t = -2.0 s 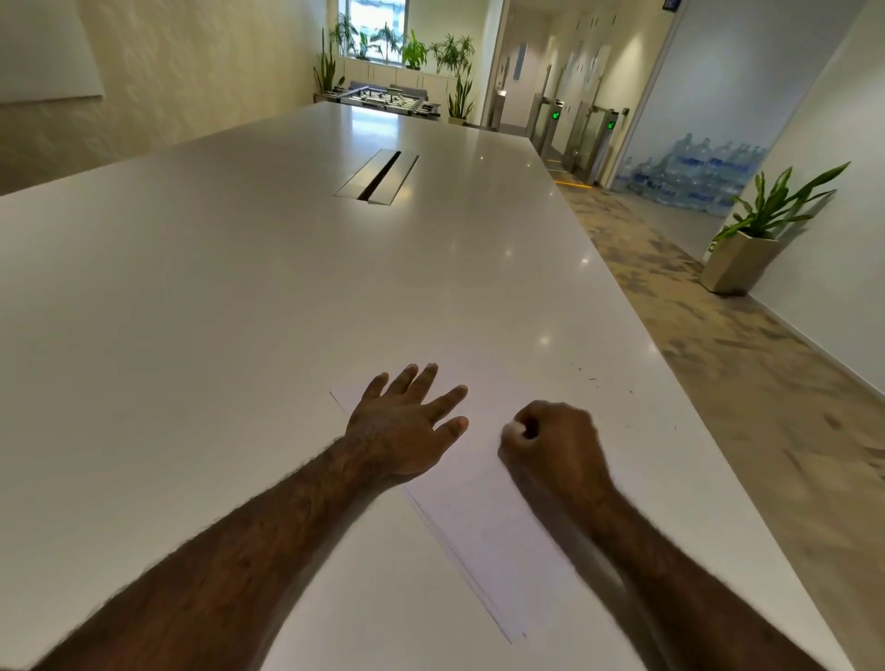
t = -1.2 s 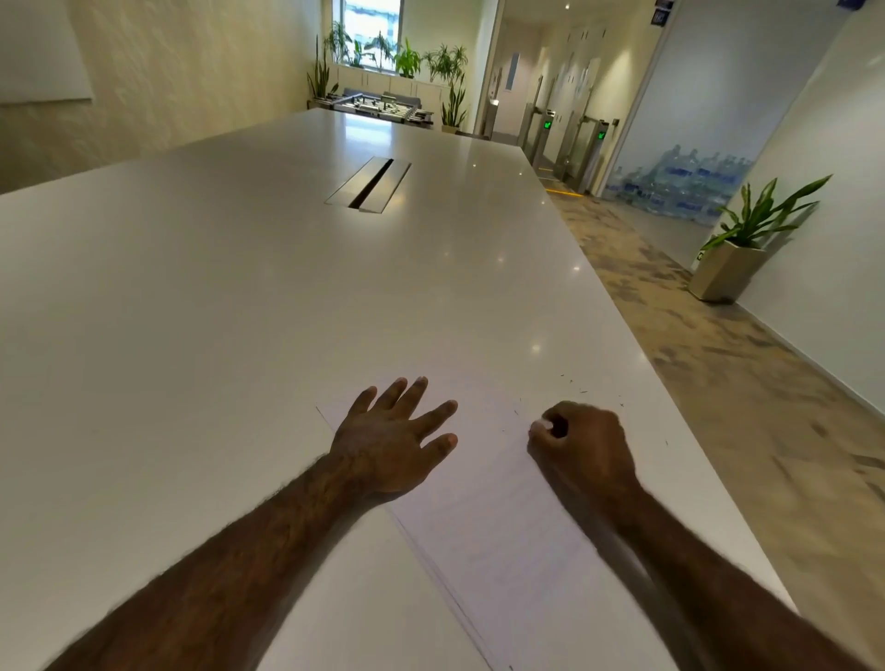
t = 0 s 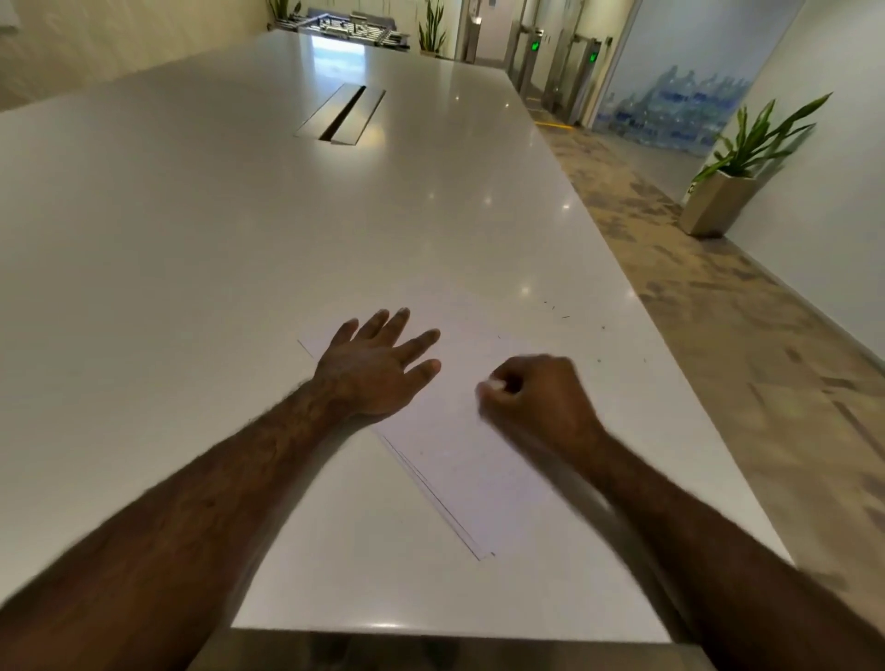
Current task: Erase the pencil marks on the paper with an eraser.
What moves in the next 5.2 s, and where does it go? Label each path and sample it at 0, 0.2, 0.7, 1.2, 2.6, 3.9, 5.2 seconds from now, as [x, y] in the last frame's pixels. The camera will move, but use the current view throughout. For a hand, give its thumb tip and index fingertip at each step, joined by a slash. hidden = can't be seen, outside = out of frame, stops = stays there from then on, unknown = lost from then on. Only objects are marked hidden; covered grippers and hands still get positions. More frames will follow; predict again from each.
small white eraser: [495, 385] [471, 420] [474, 411] [462, 414] [445, 414] [556, 303] [499, 376]
left hand: [435, 359]/[436, 324] [435, 363]/[437, 325] [434, 360]/[437, 324] [436, 361]/[437, 324] [437, 360]/[438, 322] [418, 351]/[426, 317] [451, 361]/[444, 319]
right hand: [489, 385]/[493, 397] [468, 416]/[476, 430] [470, 408]/[477, 419] [459, 407]/[469, 426] [436, 409]/[445, 421] [551, 304]/[543, 307] [492, 376]/[493, 388]

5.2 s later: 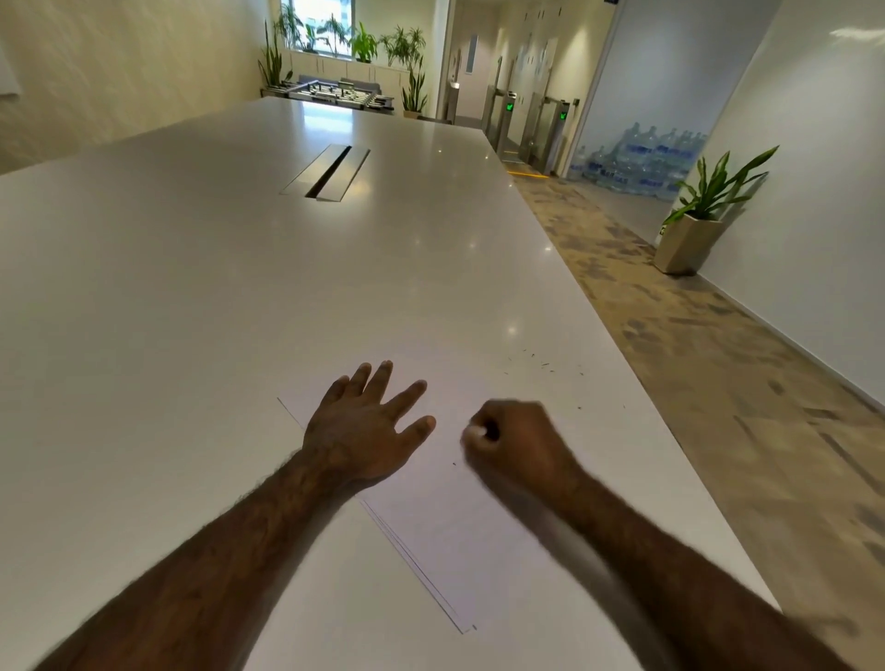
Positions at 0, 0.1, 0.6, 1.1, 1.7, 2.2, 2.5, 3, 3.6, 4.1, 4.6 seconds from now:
small white eraser: [478, 430] [516, 407] [475, 450] [492, 442] [489, 410] [501, 394] [522, 382] [504, 410] [534, 408] [498, 434] [460, 481]
left hand: [430, 416]/[423, 372] [431, 418]/[425, 374] [431, 416]/[423, 372] [432, 419]/[424, 374] [429, 417]/[423, 373] [429, 415]/[421, 371] [428, 418]/[421, 372] [428, 420]/[422, 376] [447, 437]/[447, 395] [451, 436]/[458, 394] [453, 435]/[458, 393]
right hand: [471, 430]/[473, 442] [511, 402]/[515, 417] [470, 453]/[472, 465] [486, 441]/[489, 454] [487, 404]/[486, 417] [495, 395]/[497, 407] [495, 371]/[492, 376] [511, 410]/[504, 410] [534, 405]/[533, 398] [495, 436]/[488, 442] [466, 474]/[462, 488]

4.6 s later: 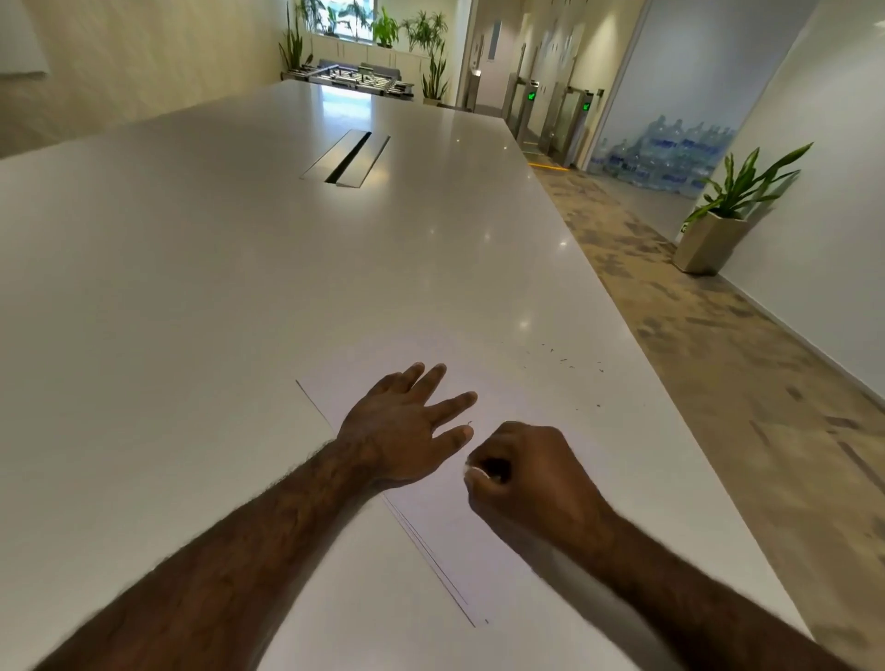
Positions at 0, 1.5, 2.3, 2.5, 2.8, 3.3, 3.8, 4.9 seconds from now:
small white eraser: [477, 472] [526, 421] [476, 457] [439, 492] [445, 472] [458, 482] [478, 483] [494, 489]
right hand: [484, 465]/[479, 479] [521, 419]/[523, 416] [462, 461]/[458, 469] [429, 489]/[429, 499] [430, 472]/[422, 469] [447, 477]/[444, 483] [470, 480]/[468, 485] [484, 491]/[483, 498]

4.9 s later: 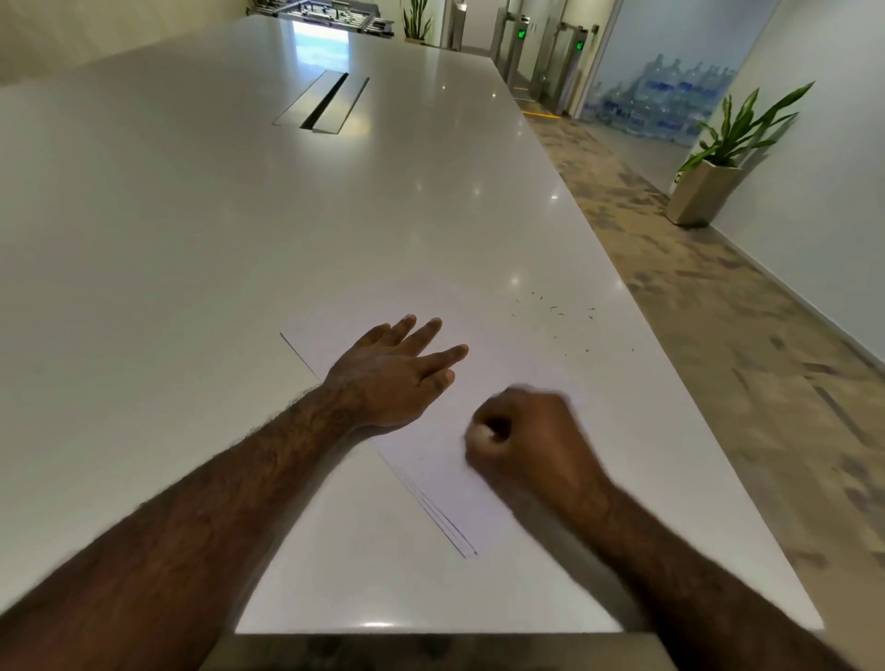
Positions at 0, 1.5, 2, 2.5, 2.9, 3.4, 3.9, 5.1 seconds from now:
small white eraser: [483, 432] [500, 460] [495, 466] [512, 441] [445, 460] [482, 431] [555, 373] [452, 454]
left hand: [450, 367]/[466, 337] [427, 489]/[451, 363] stops
right hand: [473, 434]/[472, 440] [494, 460]/[493, 462] [485, 471]/[487, 472] [503, 448]/[500, 454] [447, 458]/[440, 461] [486, 431]/[483, 438] [557, 371]/[554, 377] [461, 454]/[459, 459]

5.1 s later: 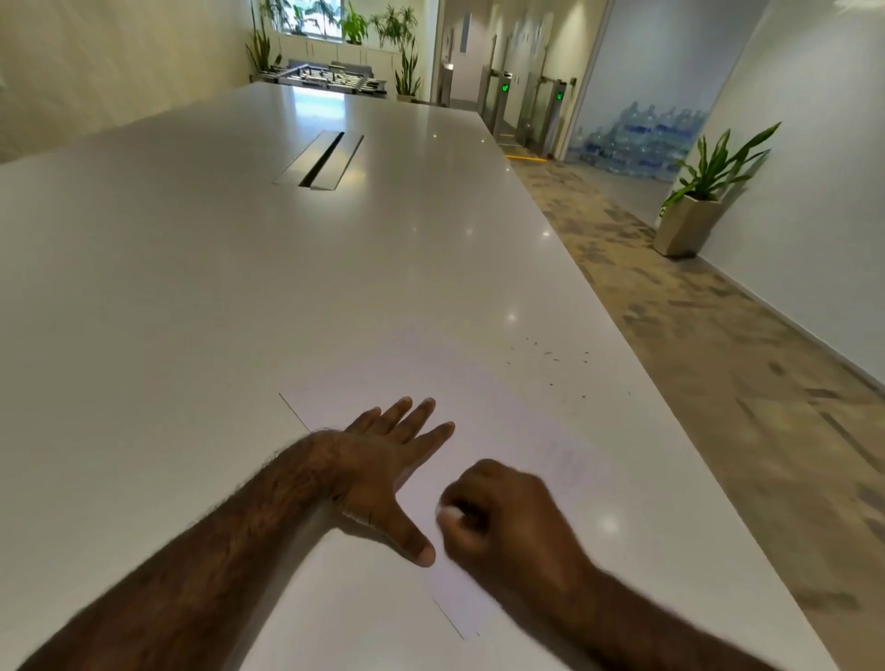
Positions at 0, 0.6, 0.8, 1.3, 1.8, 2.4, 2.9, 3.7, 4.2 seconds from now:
small white eraser: [451, 513] [450, 489] [524, 412] [384, 574] [544, 384] [578, 386] [511, 496] [479, 540] [448, 562]
left hand: [429, 556]/[454, 415] [426, 553]/[452, 416] [427, 555]/[449, 417] [422, 411]/[426, 400] [433, 443]/[431, 403] [433, 537]/[458, 421] [426, 554]/[459, 425] [428, 564]/[465, 432] [422, 570]/[461, 433]
right hand: [460, 514]/[458, 519] [455, 492]/[450, 497] [524, 413]/[518, 416] [385, 581]/[365, 593] [539, 391]/[531, 384] [579, 387]/[571, 386] [507, 495]/[501, 497] [475, 538]/[475, 532] [446, 555]/[450, 554]

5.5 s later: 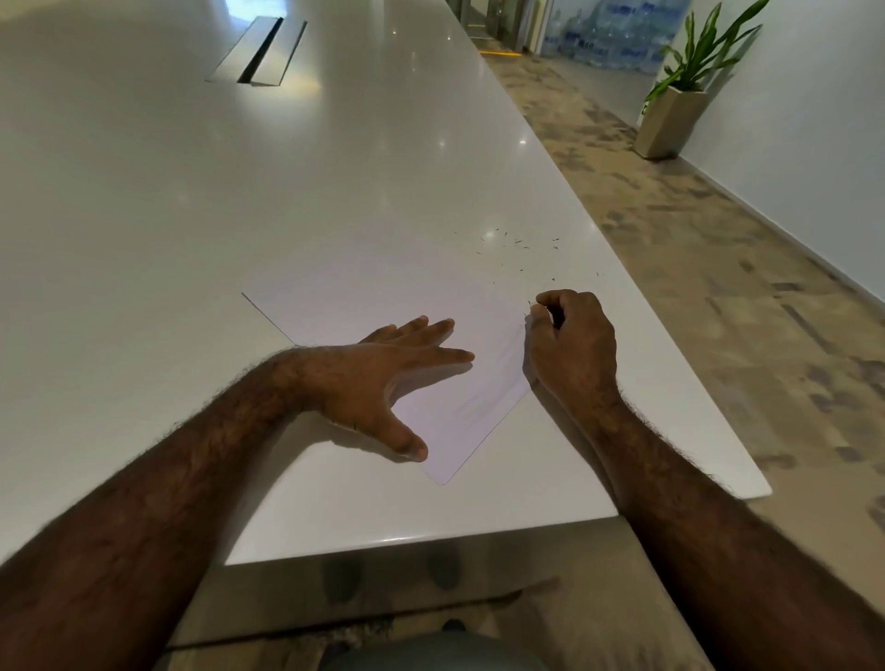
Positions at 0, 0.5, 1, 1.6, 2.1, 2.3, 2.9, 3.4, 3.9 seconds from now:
small white eraser: [538, 310] [477, 401] [483, 424] [463, 437] [491, 373] [507, 368] [492, 374] [560, 311] [515, 333]
right hand: [543, 304]/[543, 300] [457, 408]/[464, 397] [464, 423]/[467, 421] [452, 433]/[454, 443] [484, 375]/[486, 382] [500, 367]/[504, 376] [488, 383]/[489, 388] [554, 314]/[555, 319] [512, 332]/[525, 345]

